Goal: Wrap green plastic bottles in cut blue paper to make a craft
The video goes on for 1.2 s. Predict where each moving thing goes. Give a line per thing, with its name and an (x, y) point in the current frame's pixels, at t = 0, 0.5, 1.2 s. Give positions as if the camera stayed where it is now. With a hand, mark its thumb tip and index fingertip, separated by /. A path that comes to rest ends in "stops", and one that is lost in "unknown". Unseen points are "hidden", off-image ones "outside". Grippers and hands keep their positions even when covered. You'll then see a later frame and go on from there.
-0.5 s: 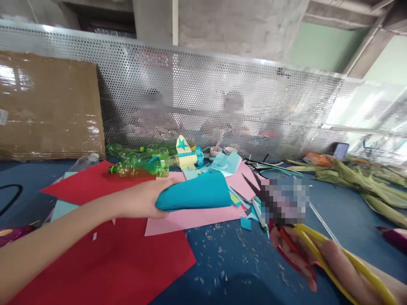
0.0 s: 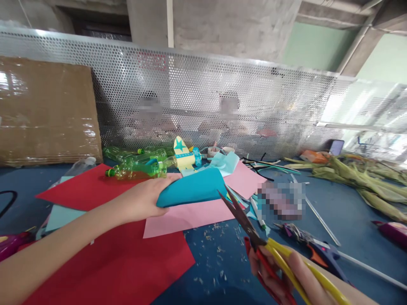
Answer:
left hand: (168, 207)/(184, 176) (168, 209)/(186, 178) (172, 214)/(186, 185)

